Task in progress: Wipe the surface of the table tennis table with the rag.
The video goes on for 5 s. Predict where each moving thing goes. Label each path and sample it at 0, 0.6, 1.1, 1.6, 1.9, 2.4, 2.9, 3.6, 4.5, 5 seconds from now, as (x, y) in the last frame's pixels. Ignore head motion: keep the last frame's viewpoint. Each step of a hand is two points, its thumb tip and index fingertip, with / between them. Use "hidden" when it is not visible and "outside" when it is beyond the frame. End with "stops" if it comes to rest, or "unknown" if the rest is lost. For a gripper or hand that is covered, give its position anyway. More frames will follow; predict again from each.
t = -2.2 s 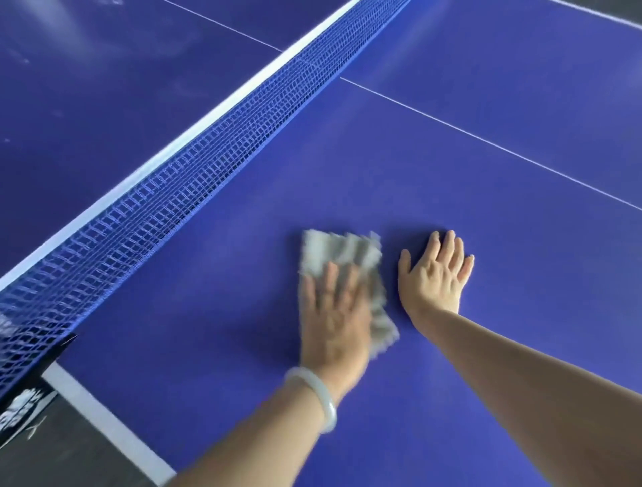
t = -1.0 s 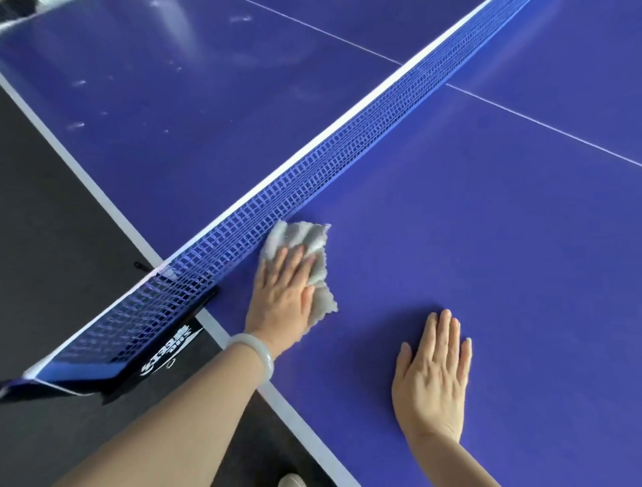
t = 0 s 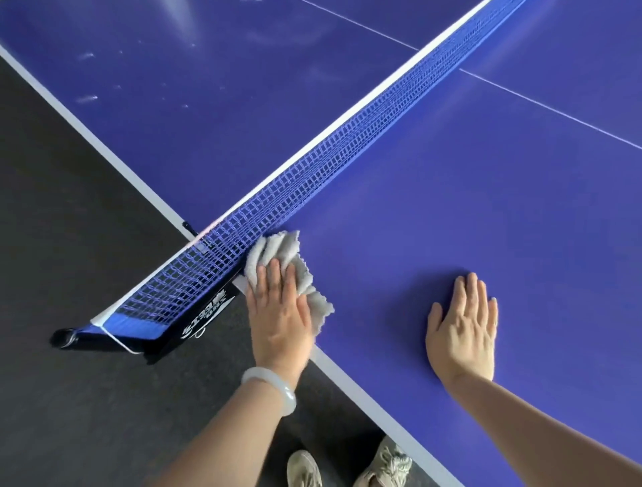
grey cleaning rag: (286, 286) (392, 376) (512, 388) (421, 375) (486, 355) (488, 318) (551, 343) (472, 267) (561, 235) (571, 150)
left hand: (298, 291)/(286, 263) (307, 288)/(307, 262) (305, 281)/(303, 250) (345, 297)/(356, 271) (413, 266)/(414, 233) (426, 251)/(426, 227) (423, 252)/(423, 229) (427, 249)/(420, 234) (482, 171)/(476, 154) (486, 168)/(476, 156)
right hand: (442, 306)/(468, 280) (445, 315)/(452, 287) (478, 348)/(480, 313) (425, 349)/(436, 311) (468, 327)/(515, 315) (478, 295)/(491, 265) (550, 327)/(565, 301) (460, 247)/(456, 218) (555, 214)/(564, 192) (563, 132)/(568, 118)

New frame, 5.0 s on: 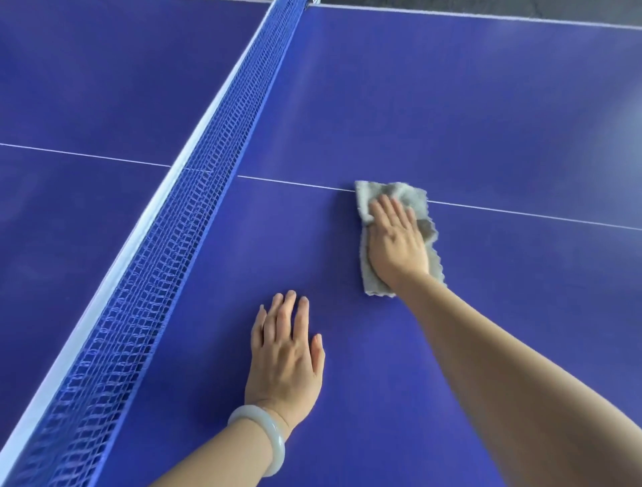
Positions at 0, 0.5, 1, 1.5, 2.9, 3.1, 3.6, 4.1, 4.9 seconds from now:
grey cleaning rag: (397, 238) (481, 420) outside outside outside outside outside outside outside
left hand: (312, 334)/(298, 304) (309, 336)/(295, 305) (307, 338)/(295, 307) outside/(488, 461) (636, 479)/(634, 433) (622, 412)/(614, 361) (608, 386)/(586, 341) (600, 386)/(582, 340) (615, 390)/(579, 344)
right hand: (379, 224)/(377, 200) (458, 395)/(456, 352) outside/(366, 433) outside outside outside outside outside outside/(640, 275)

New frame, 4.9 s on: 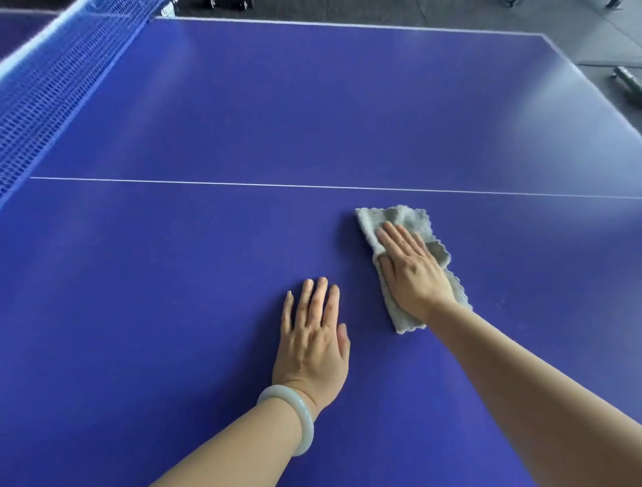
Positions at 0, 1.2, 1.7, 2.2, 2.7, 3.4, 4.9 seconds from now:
grey cleaning rag: (410, 267) (450, 374) outside outside outside outside outside
left hand: (338, 324)/(329, 292) (343, 325)/(330, 292) (512, 348)/(502, 308) (530, 332)/(503, 301) (528, 333)/(500, 303) (530, 333)/(502, 303) (600, 343)/(591, 311)
right hand: (386, 253)/(384, 226) (418, 366)/(402, 329) (611, 334)/(611, 303) outside outside outside outside

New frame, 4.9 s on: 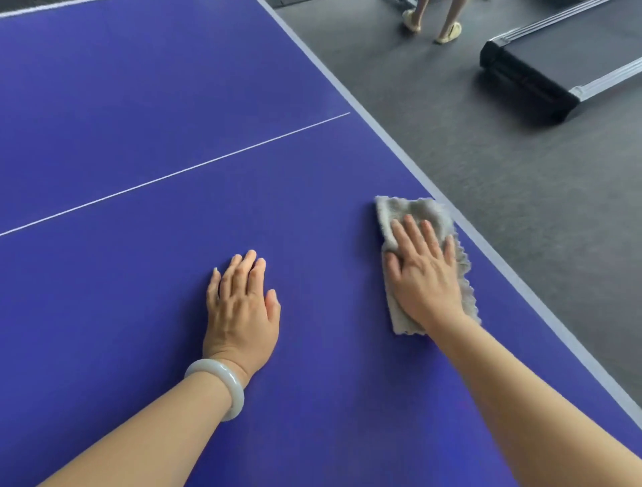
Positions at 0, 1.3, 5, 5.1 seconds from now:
grey cleaning rag: (425, 266) outside hidden hidden
left hand: (267, 295)/(257, 266) (357, 417)/(347, 360) unknown
right hand: (394, 252)/(400, 221) (623, 434)/(641, 400) unknown

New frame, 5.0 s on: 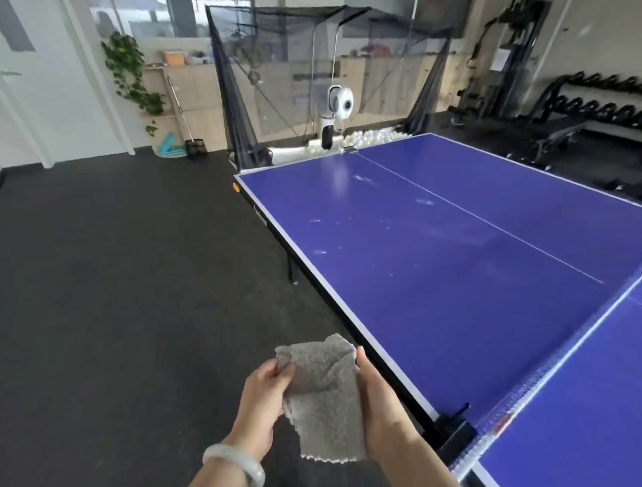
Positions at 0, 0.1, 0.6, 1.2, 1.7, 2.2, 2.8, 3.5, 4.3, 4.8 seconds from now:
grey cleaning rag: hidden (325, 364) (347, 286) (453, 353) (457, 369) (472, 371) (464, 350) (526, 329) (553, 294) (574, 292)

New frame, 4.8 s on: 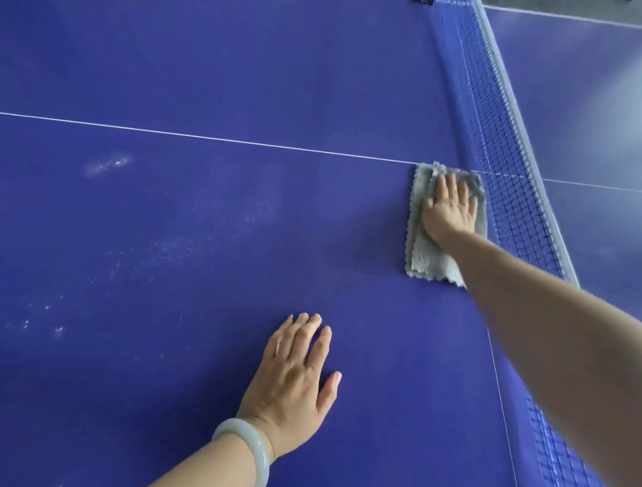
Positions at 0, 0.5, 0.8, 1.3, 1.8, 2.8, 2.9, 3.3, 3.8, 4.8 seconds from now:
grey cleaning rag: (445, 225) (429, 247) (376, 306) (371, 385) (266, 296) (253, 424) (253, 424) (191, 433) (152, 449) outside
left hand: (331, 371)/(318, 334) (333, 372)/(319, 334) (329, 370)/(321, 338) (329, 362)/(344, 326) (296, 286)/(288, 249) (291, 417)/(286, 365) (288, 421)/(290, 369) (226, 414)/(213, 364) (190, 421)/(165, 377) outside/(273, 428)
right hand: (433, 195)/(445, 175) (409, 217)/(404, 194) (355, 272)/(347, 239) (447, 305)/(441, 267) (422, 297)/(438, 267) (328, 361)/(345, 318) (318, 364)/(343, 319) (309, 368)/(330, 322) (310, 367)/(331, 321) (315, 367)/(331, 322)

